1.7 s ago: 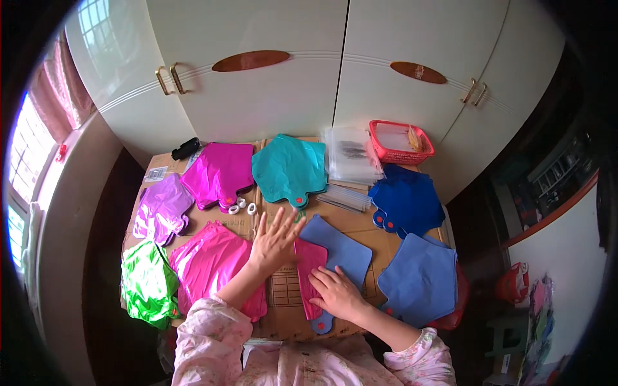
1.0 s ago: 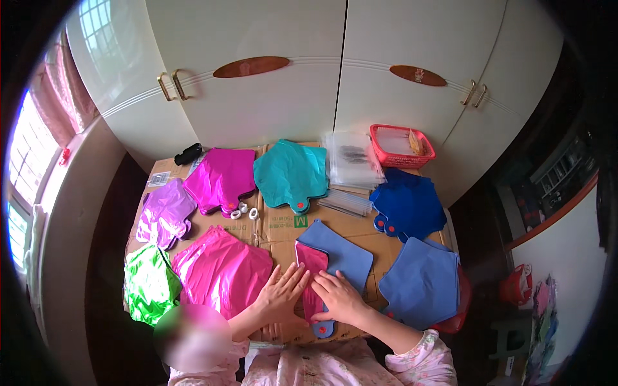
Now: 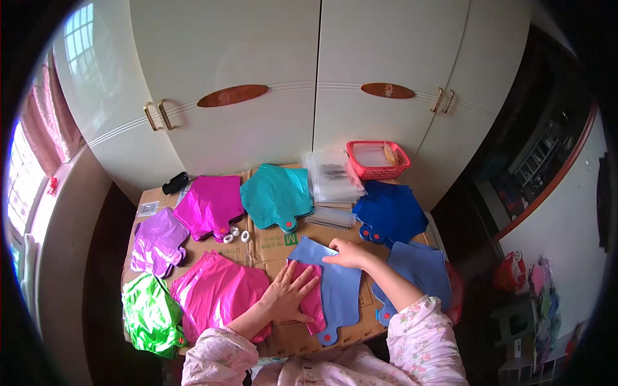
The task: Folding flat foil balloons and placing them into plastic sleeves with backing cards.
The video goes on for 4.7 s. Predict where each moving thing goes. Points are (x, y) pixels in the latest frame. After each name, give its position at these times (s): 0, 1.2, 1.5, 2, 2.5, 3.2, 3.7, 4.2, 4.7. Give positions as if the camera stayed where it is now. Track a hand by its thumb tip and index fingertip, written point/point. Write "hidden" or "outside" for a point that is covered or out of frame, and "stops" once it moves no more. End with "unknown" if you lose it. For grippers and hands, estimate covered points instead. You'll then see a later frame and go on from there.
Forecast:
pink and blue foil balloon bundle: (324, 288) (323, 288) (324, 288) (311, 280) (314, 279) (310, 280) stops
right hand: (324, 260)/(331, 249) (330, 272)/(331, 258) (341, 270)/(348, 259) (325, 303)/(332, 278) (321, 307)/(318, 290) (321, 309)/(318, 294) (319, 311)/(315, 295) stops

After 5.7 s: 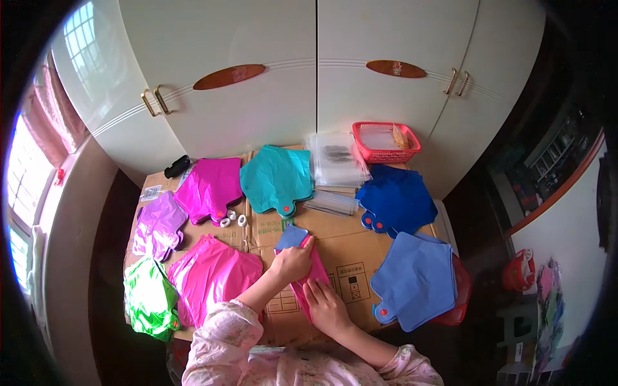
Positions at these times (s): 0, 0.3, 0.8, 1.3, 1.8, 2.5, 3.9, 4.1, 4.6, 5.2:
pink and blue foil balloon bundle: (310, 274) (310, 278) (311, 288) (312, 288) (309, 285) (306, 286) (303, 279) (306, 280) (304, 276) (306, 281)
left hand: (308, 258)/(309, 235) (311, 263)/(309, 235) (315, 275)/(310, 238) (316, 278)/(309, 239) (312, 276)/(309, 237) (320, 276)/(317, 252) (291, 270)/(281, 271) (297, 291)/(287, 284) stops
right hand: (311, 303)/(308, 285) (312, 310)/(308, 291) (324, 269)/(319, 261) (335, 312)/(324, 278) (321, 312)/(319, 304) (315, 312)/(311, 301) (310, 309)/(301, 295) (312, 311)/(304, 298) (312, 303)/(306, 292) (316, 301)/(314, 289)

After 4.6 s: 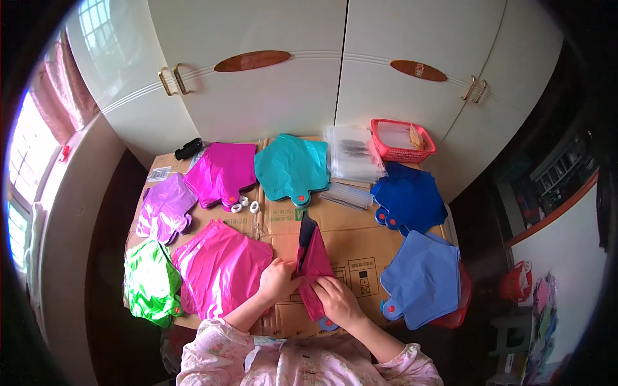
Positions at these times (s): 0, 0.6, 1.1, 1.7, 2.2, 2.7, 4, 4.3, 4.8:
pink and blue foil balloon bundle: (314, 267) (315, 273) (315, 271) (313, 277) (323, 294) (327, 300) (328, 302) (328, 303) (325, 309)
left hand: (303, 280)/(293, 274) (304, 282)/(297, 275) (304, 281)/(298, 275) (299, 283)/(297, 276) (297, 291)/(305, 279) (296, 296)/(305, 278) (311, 324)/(307, 284) stops
right hand: (320, 296)/(315, 283) (324, 294)/(323, 281) (323, 293)/(327, 277) (323, 292)/(327, 274) (322, 299)/(326, 278) (326, 300)/(330, 277) (332, 277)/(324, 271) (336, 275)/(328, 269) (312, 297)/(308, 268)

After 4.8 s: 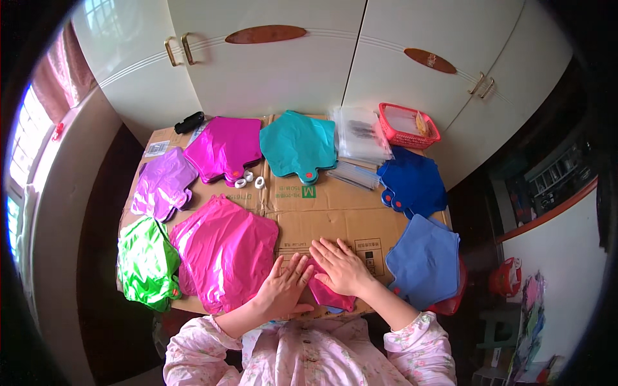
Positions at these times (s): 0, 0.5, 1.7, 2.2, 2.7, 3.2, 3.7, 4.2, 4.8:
pink and blue foil balloon bundle: (329, 289) (329, 291) (316, 287) (319, 288) (321, 281) (324, 275) (324, 268) (327, 273) (331, 277)
left hand: (313, 307)/(310, 265) (310, 310)/(311, 274) (293, 288)/(291, 290) (297, 287)/(294, 287) (301, 283)/(296, 283) (307, 275)/(306, 270) (306, 259)/(302, 255) (306, 260)/(305, 256) (309, 286)/(307, 281)
right hand: (316, 277)/(313, 247) (317, 299)/(314, 247) (335, 288)/(336, 282) (341, 280)/(334, 280) (342, 278)/(341, 275) (340, 263)/(339, 263) (338, 252)/(338, 250) stops

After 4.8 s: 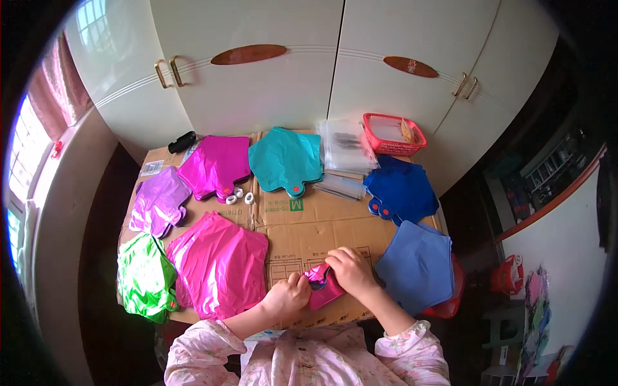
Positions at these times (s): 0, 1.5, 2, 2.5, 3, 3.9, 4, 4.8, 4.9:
pink and blue foil balloon bundle: (323, 287) (317, 291) (312, 291) (317, 294) (317, 301) (307, 271) (307, 276) (315, 278) (316, 278)
left hand: (301, 296)/(299, 291) (308, 315)/(305, 283) (309, 343)/(320, 318) (330, 224)/(327, 192) (329, 207)/(331, 202) (280, 311)/(282, 298) (292, 319)/(289, 300) (312, 326)/(312, 293) (312, 327)/(313, 292)
right hand: (332, 263)/(329, 260) (326, 290)/(323, 273) (324, 292)/(321, 275) (325, 302)/(317, 284) (316, 327)/(319, 292) (308, 269)/(308, 259) (306, 273)/(308, 261) (317, 281)/(322, 261) (318, 281)/(324, 260)

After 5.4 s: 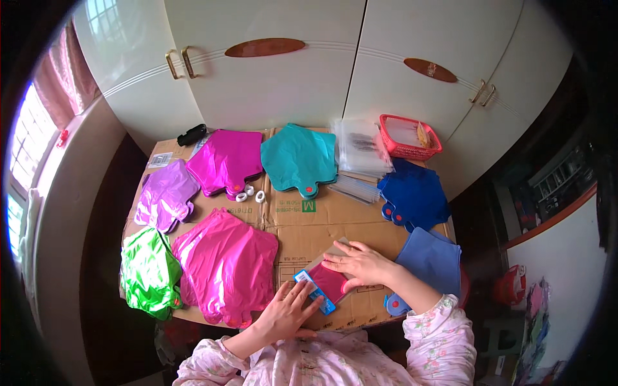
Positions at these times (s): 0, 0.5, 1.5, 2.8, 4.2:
small white ribbon roll: (260, 196) (260, 196) (332, 258) hidden hidden
right hand: (346, 292)/(324, 262) (323, 264)/(309, 234) (340, 270)/(342, 255) (330, 281)/(326, 273) (316, 257)/(306, 243)

